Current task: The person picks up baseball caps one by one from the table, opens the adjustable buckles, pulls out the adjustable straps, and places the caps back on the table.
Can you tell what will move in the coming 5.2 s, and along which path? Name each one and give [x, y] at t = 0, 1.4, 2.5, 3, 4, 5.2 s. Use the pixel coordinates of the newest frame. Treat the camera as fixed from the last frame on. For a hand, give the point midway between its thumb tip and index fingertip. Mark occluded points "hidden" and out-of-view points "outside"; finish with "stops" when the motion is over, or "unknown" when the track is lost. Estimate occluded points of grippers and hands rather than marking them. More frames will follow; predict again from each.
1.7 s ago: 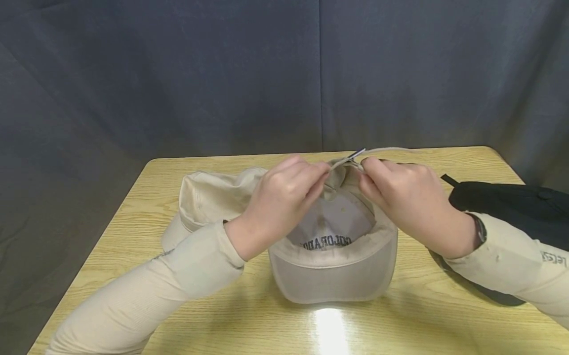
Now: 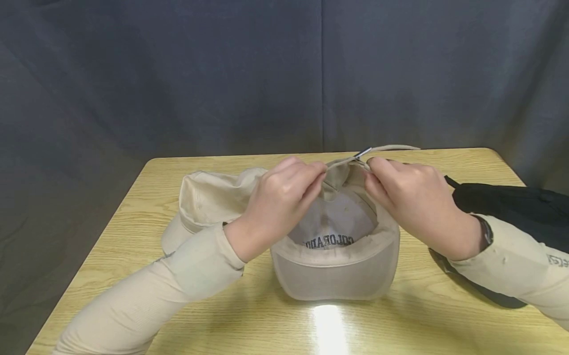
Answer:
right hand: [373, 176] [379, 175] [380, 175] [381, 175] [382, 175] [386, 174]

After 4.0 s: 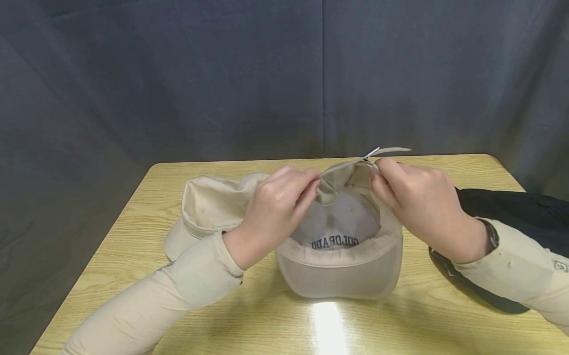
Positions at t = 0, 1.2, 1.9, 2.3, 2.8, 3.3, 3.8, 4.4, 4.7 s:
tan Colorado baseball cap: [339, 228] [340, 226] [342, 223] [342, 223] [343, 221] [343, 219] [343, 220] [346, 216] hidden
left hand: [318, 179] [316, 178] [313, 178] [311, 178] [311, 179] [310, 180] stops
right hand: [381, 179] [384, 177] [385, 174] [385, 174] [388, 173] [391, 172] [391, 173] [395, 170] unknown

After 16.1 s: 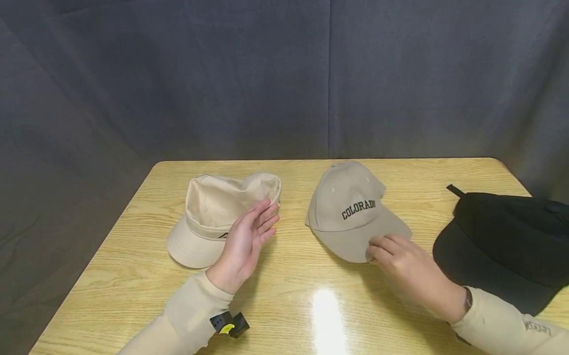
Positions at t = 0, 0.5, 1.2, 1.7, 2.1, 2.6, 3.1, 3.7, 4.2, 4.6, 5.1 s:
black baseball cap: [505, 245] [505, 245] [505, 245] [505, 245] [505, 245] [505, 245] [507, 245] [514, 243] [522, 228] [522, 211] [505, 204]
right hand: [365, 252] [380, 246] [409, 244] [423, 243] [428, 244] [436, 249] [442, 258] [458, 248] [485, 236] [514, 217] [525, 204]

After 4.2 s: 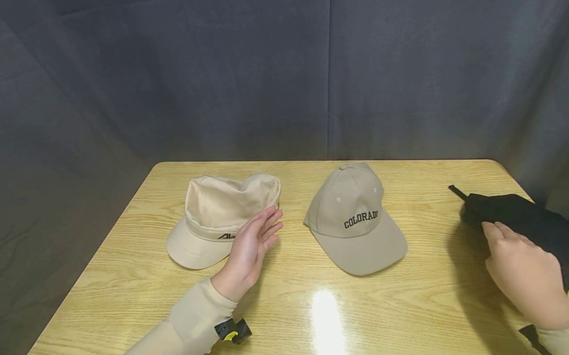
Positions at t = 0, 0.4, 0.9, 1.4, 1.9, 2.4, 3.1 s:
black baseball cap: [521, 230] [521, 213] [504, 205] [493, 195] [486, 179] [479, 169] hidden
right hand: [484, 238] [513, 219] [524, 206] [524, 199] [530, 190] [530, 189] unknown

